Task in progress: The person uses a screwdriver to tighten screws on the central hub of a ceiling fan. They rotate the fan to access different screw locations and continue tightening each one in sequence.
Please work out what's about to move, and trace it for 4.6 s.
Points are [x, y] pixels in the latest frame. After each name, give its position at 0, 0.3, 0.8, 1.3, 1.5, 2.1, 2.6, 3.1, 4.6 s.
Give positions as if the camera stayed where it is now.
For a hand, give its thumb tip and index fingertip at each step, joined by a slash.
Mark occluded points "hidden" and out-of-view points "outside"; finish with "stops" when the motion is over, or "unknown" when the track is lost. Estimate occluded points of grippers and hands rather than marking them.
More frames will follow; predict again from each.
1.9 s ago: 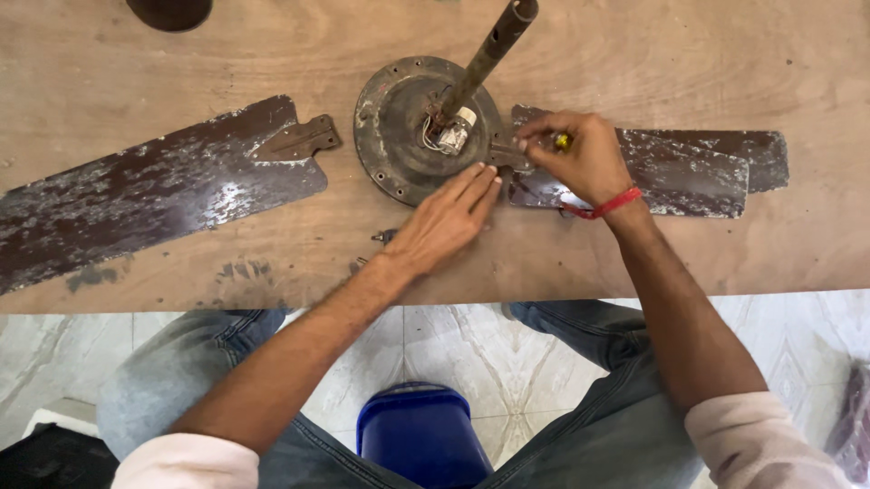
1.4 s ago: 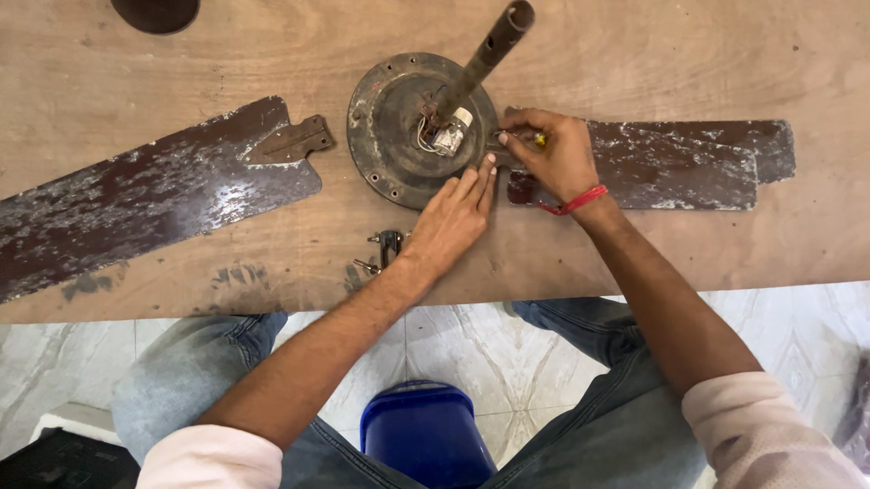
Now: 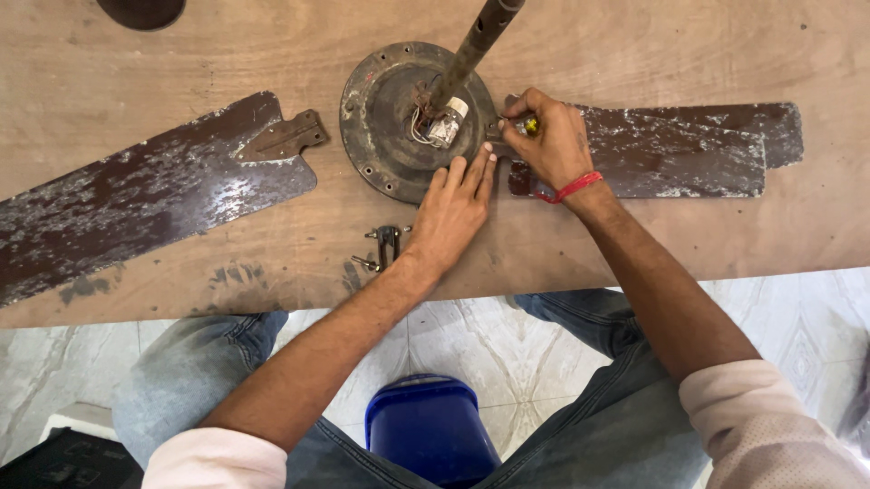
worn brown fan blade: [636, 153] [637, 153] [634, 170] [631, 171] stops
right hand: [505, 122]/[512, 114] [504, 123]/[512, 113] [504, 122]/[512, 113] [502, 124]/[507, 112] [503, 122]/[507, 111] [501, 125]/[496, 111] [498, 127]/[496, 112] [497, 130]/[495, 115] [496, 135]/[490, 121]

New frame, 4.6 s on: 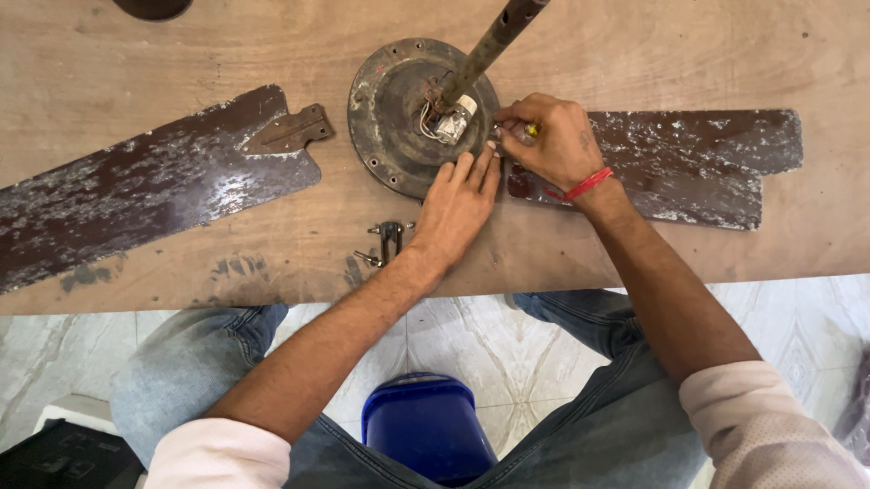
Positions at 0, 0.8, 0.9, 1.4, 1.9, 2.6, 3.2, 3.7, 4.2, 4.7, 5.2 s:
yellow screwdriver: [530, 130] [555, 109] [560, 126] [547, 104] [537, 88] [522, 95] [522, 95] [523, 95] [521, 98] stops
right hand: [503, 131]/[498, 116] [524, 101]/[523, 90] [553, 89]/[536, 70] [542, 84]/[556, 56] [533, 83]/[561, 39] [523, 97]/[543, 60] [521, 95]/[543, 62] [522, 96]/[544, 61] [522, 96]/[541, 62] [524, 95]/[542, 64] [518, 96]/[536, 69]

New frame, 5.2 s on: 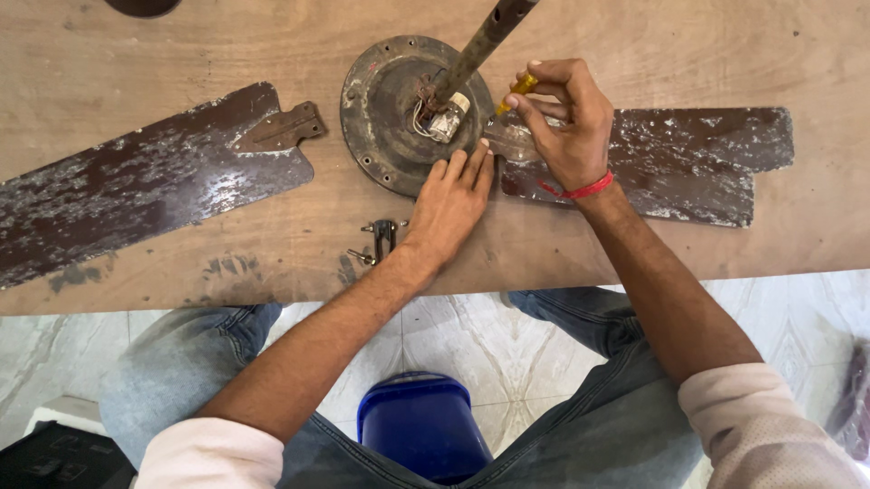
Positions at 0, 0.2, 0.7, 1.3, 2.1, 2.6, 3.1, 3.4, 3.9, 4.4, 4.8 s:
yellow screwdriver: [514, 96] [515, 97] [549, 77] [529, 123] stops
right hand: [515, 94]/[533, 67] [517, 96]/[530, 62] [546, 85]/[543, 52] [505, 127]/[513, 109] [509, 123]/[512, 110] [507, 124]/[516, 113] [508, 123]/[515, 112] stops

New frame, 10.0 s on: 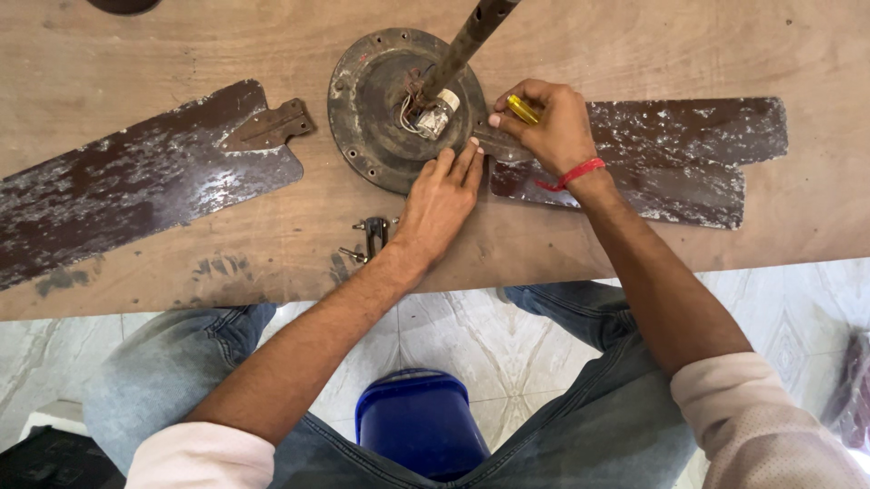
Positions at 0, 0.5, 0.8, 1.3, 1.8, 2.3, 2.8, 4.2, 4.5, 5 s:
yellow screwdriver: [522, 110] [516, 116] [512, 118] [508, 120] [505, 120] [505, 117] [506, 119] [534, 76] [526, 75] [510, 82]
right hand: [491, 119]/[500, 107] [494, 122]/[494, 109] [495, 123]/[493, 110] [494, 127]/[491, 111] [488, 126]/[494, 113] [476, 124]/[488, 110] [493, 127]/[487, 110] [529, 69]/[547, 19] [528, 70]/[546, 15] [509, 83]/[534, 38]

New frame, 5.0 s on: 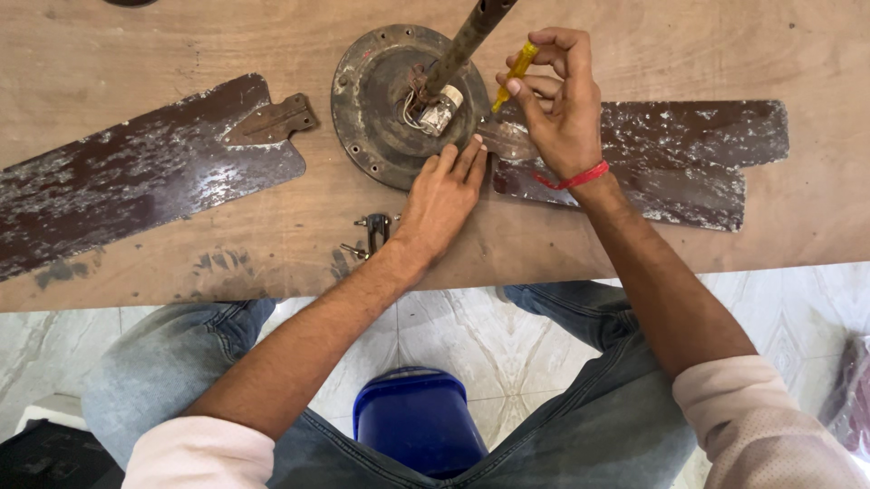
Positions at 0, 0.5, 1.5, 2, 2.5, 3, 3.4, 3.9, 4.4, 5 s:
yellow screwdriver: [513, 79] [512, 79] [507, 93] stops
right hand: [512, 80]/[538, 35] [513, 79]/[538, 36] [515, 85]/[527, 58] [512, 90]/[525, 67] [512, 92]/[521, 70] [514, 84]/[523, 65] [515, 80]/[522, 67] stops

